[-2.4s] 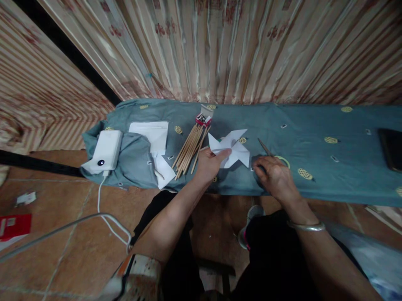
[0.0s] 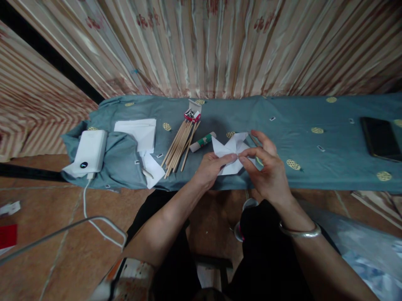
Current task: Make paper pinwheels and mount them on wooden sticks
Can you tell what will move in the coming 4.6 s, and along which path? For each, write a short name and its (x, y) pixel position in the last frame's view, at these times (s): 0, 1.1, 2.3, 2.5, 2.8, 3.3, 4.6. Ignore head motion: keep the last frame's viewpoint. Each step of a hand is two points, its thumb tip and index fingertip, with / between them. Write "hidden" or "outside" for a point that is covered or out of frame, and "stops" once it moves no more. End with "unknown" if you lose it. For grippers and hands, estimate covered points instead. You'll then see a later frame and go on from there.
left hand: (240, 156)/(237, 155) (238, 159)/(235, 158) (237, 162)/(239, 161) (239, 163)/(238, 163) (237, 165)/(239, 160) (230, 157)/(231, 156) (231, 156)/(229, 157)

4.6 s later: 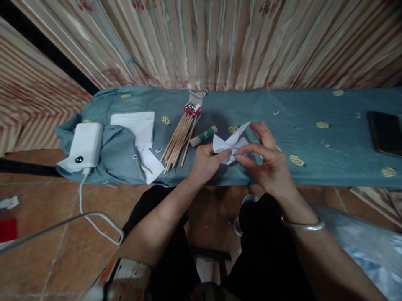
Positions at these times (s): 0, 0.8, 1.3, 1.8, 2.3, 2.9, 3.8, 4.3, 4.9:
left hand: (233, 151)/(231, 151) (234, 153)/(233, 153) (234, 153)/(232, 154) (236, 153)/(232, 154) (235, 158)/(235, 157) (238, 157)/(236, 155) (235, 151)/(230, 155) (231, 148)/(227, 151) (229, 147)/(224, 146)
right hand: (237, 155)/(237, 157) (237, 154)/(237, 155) (236, 156)/(236, 155) (237, 156)/(236, 155) (237, 158)/(238, 157) (237, 156)/(245, 154) (232, 151)/(232, 147) (228, 147)/(229, 144) (227, 145)/(226, 144)

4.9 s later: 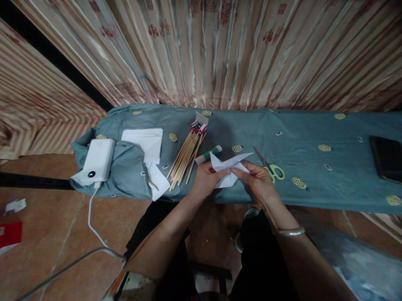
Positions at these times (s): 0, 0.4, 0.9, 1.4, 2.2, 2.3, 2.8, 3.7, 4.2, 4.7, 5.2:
white paper pinwheel: (229, 168) (229, 169) (230, 168) (231, 171) (232, 171) (231, 170) (242, 165) (242, 163) (243, 164) (242, 164) (242, 176)
green and white glue stick: (208, 155) (208, 155) (208, 155) (208, 155) (208, 155) (208, 155) (211, 154) (197, 147) (198, 151) stops
left hand: (234, 170)/(229, 167) (233, 171)/(229, 168) (233, 170)/(228, 168) (234, 172)/(228, 170) (235, 173)/(230, 172) (235, 173)/(230, 171) (212, 161)/(214, 152) (195, 155)/(195, 148) (188, 153)/(190, 153) (186, 153)/(188, 154) (205, 164)/(203, 165)
right hand: (232, 170)/(231, 167) (232, 170)/(231, 167) (233, 170)/(232, 167) (237, 169)/(234, 170) (234, 172)/(233, 171) (233, 171)/(232, 171) (244, 167)/(243, 164) (245, 165)/(244, 162) (245, 166)/(243, 163) (244, 166)/(243, 163) (245, 179)/(245, 179)

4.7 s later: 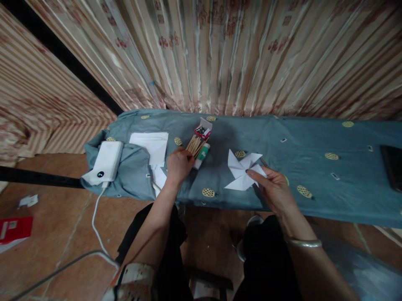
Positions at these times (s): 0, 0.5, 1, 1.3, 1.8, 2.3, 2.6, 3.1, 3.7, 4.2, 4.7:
white paper pinwheel: (245, 170) (245, 182) (244, 191) (246, 193) (244, 191) (246, 191) (247, 190) (249, 187) (246, 179) (239, 188) (233, 194)
wooden stick: hidden (208, 166) (232, 182) (234, 184) (245, 184) (247, 184) (247, 184) (229, 194) (229, 192) (224, 201) (214, 219)
left hand: (190, 156)/(192, 158) (208, 168)/(206, 169) (227, 190)/(224, 198) (228, 191)/(222, 200) (229, 194)/(224, 204) (230, 195)/(223, 205) (229, 195)/(223, 205) (231, 195)/(227, 204) (230, 194)/(232, 192) (226, 204)/(227, 204) (225, 213)/(224, 212)
right hand: (247, 172)/(246, 169) (248, 185)/(248, 185) (254, 199)/(249, 193) (256, 203)/(250, 197) (261, 198)/(253, 191) (261, 196)/(252, 191) (261, 196)/(251, 189) (256, 188)/(253, 186) (248, 180)/(247, 181) (240, 189)/(240, 188) (234, 197)/(237, 196)

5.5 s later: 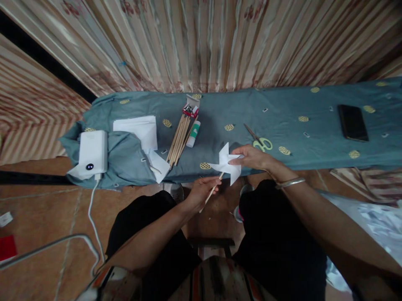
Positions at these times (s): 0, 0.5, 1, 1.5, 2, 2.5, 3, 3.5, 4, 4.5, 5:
white paper pinwheel: (227, 164) (245, 162) (258, 157) (252, 159) (248, 163) (248, 163) (248, 163) (247, 158) (229, 162) (224, 165) (224, 164)
wooden stick: (214, 187) (224, 175) (229, 168) (229, 167) (245, 159) (236, 171) (236, 171) (233, 170) (217, 188) (216, 193) (217, 193)
left hand: (224, 180)/(222, 180) (226, 177)/(226, 177) (230, 171)/(230, 172) (231, 170)/(230, 170) (233, 170)/(231, 179) (238, 170)/(235, 179) (235, 171)/(235, 178) (234, 172)/(235, 172) (226, 181)/(222, 178) (225, 184)/(221, 182) (226, 184)/(224, 182)
right hand: (229, 166)/(230, 165) (244, 163)/(242, 161) (252, 155)/(251, 155) (250, 156)/(249, 156) (260, 168)/(254, 159) (261, 168)/(257, 159) (261, 167)/(256, 159) (250, 157)/(247, 159) (230, 162)/(231, 163) (225, 166)/(228, 164) (224, 166)/(230, 163)

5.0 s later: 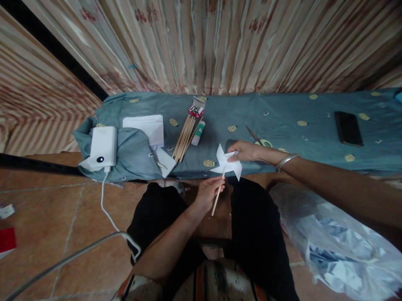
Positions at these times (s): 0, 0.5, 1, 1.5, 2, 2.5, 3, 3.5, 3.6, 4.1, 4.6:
white paper pinwheel: (227, 162) (227, 163) (226, 162) (227, 160) (232, 151) (239, 147) (244, 119) (237, 111) (237, 111) (228, 107) (233, 109)
metal thumbtack: hidden hidden hidden hidden hidden hidden (245, 119) (237, 111) (238, 111) (228, 107) (233, 109)
wooden stick: (220, 188) (221, 189) (222, 188) (220, 186) (223, 174) (229, 169) (228, 150) (226, 140) (227, 140) (221, 137) (224, 139)
left hand: (228, 180)/(226, 179) (228, 180)/(226, 179) (229, 180)/(226, 179) (229, 178)/(225, 176) (231, 170)/(227, 168) (237, 166)/(232, 164) (239, 143)/(231, 144) (234, 135)/(229, 136) (234, 135)/(229, 135) (228, 133)/(223, 132) (231, 134)/(224, 132)
right hand: (227, 163)/(232, 161) (227, 163)/(233, 161) (227, 163)/(231, 160) (228, 162)/(231, 160) (233, 152)/(232, 146) (241, 147)/(239, 143) (253, 123)/(249, 118) (242, 119)/(238, 119) (241, 119)/(236, 119) (248, 114)/(244, 126) (253, 116)/(253, 120)

